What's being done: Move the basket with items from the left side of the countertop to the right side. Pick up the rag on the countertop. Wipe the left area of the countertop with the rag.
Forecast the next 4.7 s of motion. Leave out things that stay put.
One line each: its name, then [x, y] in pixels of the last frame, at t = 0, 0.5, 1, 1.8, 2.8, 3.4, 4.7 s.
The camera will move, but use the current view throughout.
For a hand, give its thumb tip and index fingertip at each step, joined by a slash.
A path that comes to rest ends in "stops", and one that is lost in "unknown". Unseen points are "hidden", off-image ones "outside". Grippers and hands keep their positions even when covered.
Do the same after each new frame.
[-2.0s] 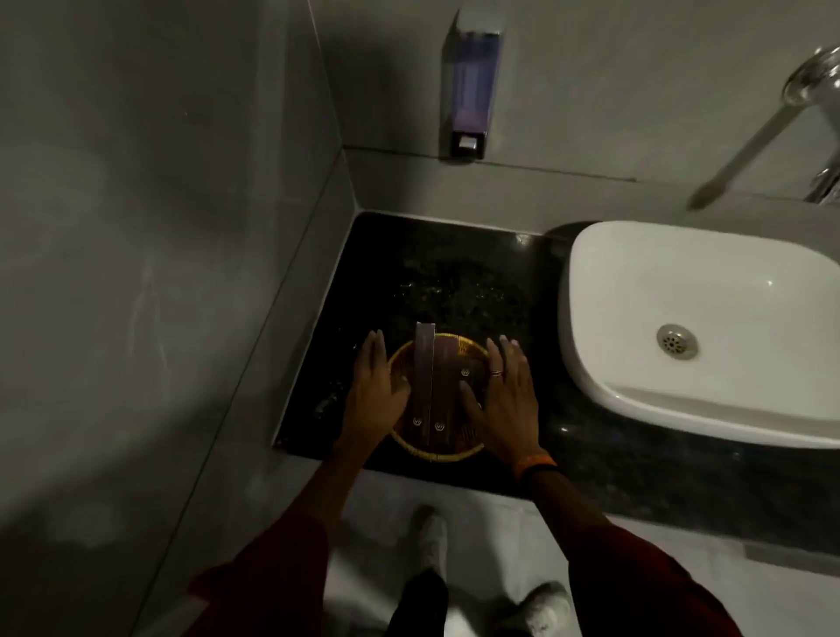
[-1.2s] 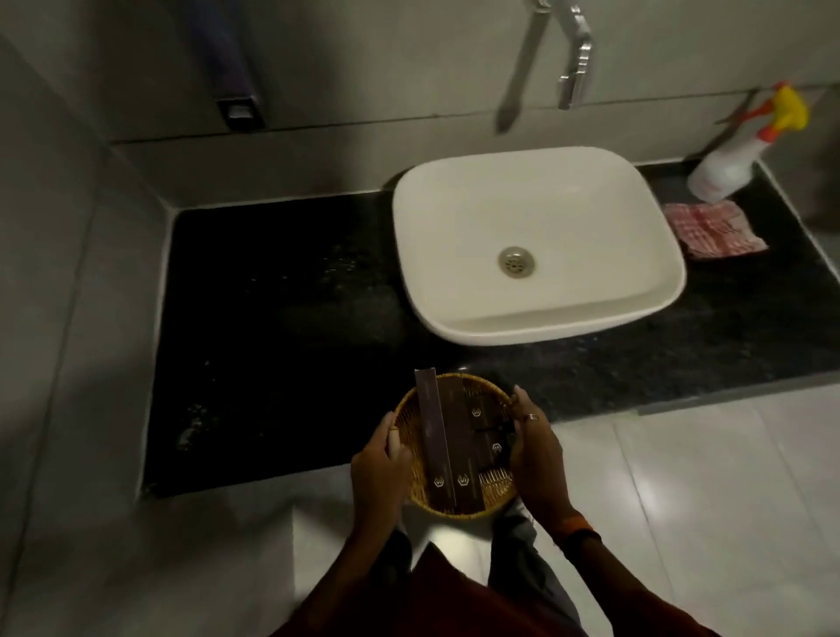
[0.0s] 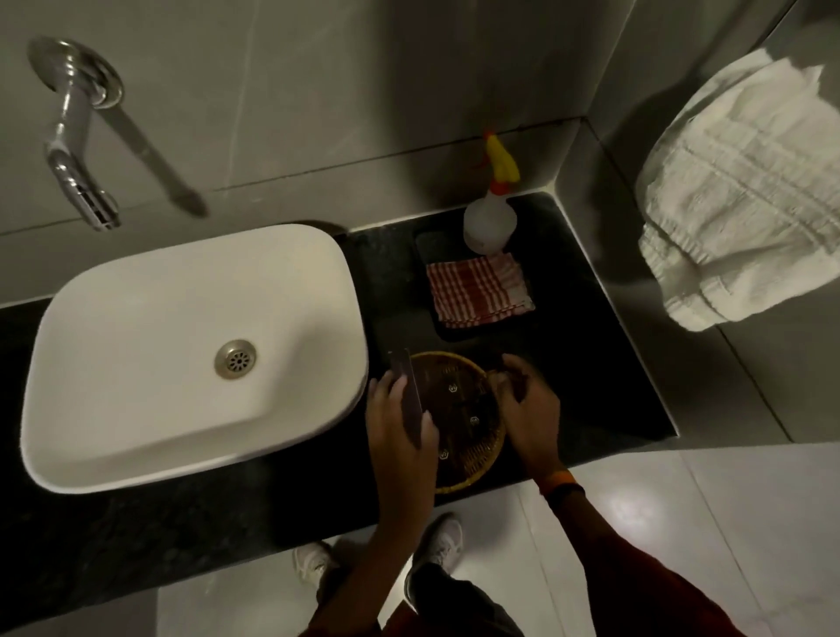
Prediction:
red and white checked rag: [479, 289] [476, 288] [479, 288] [77, 618] [73, 510] [25, 399] outside
left hand: [425, 411]/[402, 376] [466, 301]/[449, 276] [451, 301]/[450, 293] [15, 633]/outside outside outside outside
right hand: [497, 376]/[504, 355] [499, 296]/[520, 274] [489, 289]/[503, 276] [96, 607]/[111, 588] [24, 505]/[90, 474] outside/[21, 382] outside/[55, 455]

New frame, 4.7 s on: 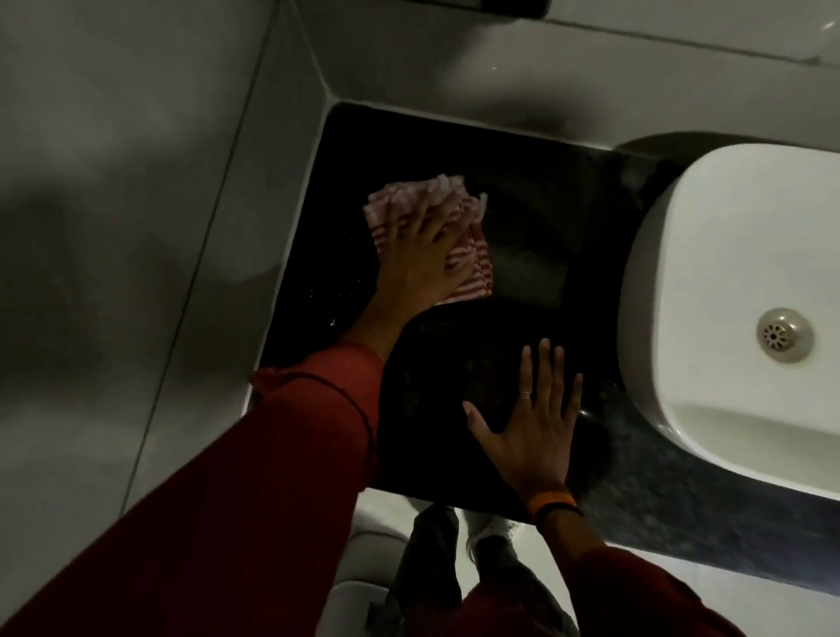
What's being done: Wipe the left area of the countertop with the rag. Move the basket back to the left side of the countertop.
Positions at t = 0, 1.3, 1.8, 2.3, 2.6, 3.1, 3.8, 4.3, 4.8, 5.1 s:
red and white checked rag: [430, 240] [321, 453] [424, 453] [460, 513] [482, 448] [460, 340] [468, 236] stops
left hand: [464, 260]/[466, 212] [304, 385]/[249, 370] [344, 375]/[305, 332] [373, 368]/[343, 322] [372, 367]/[344, 323] [375, 365]/[356, 318] [379, 370]/[361, 324] [617, 542]/[608, 468] outside outside
right hand: [470, 401]/[534, 350] [313, 490]/[309, 426] [423, 504]/[397, 473] [485, 512]/[468, 490] [494, 385]/[487, 365] [413, 366]/[425, 316] [436, 331]/[462, 280] [684, 558]/[764, 521] outside outside

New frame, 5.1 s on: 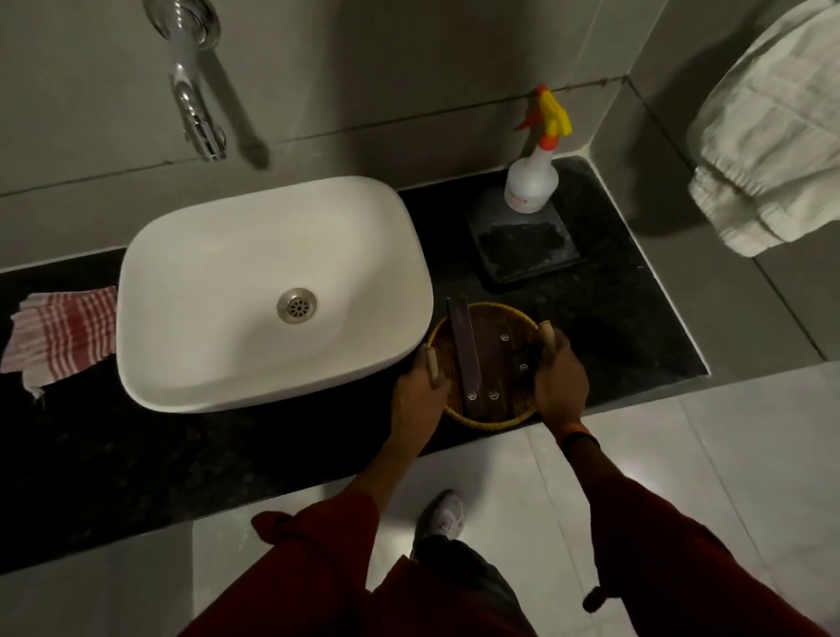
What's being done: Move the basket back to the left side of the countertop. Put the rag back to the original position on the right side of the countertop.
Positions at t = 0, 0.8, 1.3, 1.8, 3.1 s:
round wicker basket with toiletry boxes: [490, 366] [157, 503] [88, 465] [85, 474] hidden
red and white checked rag: [63, 335] [63, 335] [63, 335] [62, 334] [507, 224]
left hand: [444, 379]/[428, 351] [41, 548]/[42, 514] outside [32, 332]/[21, 332] [471, 210]/[472, 196]
right hand: [547, 349]/[555, 334] [175, 496]/[184, 464] [81, 441]/[108, 411] [67, 326]/[106, 321] [556, 193]/[554, 189]

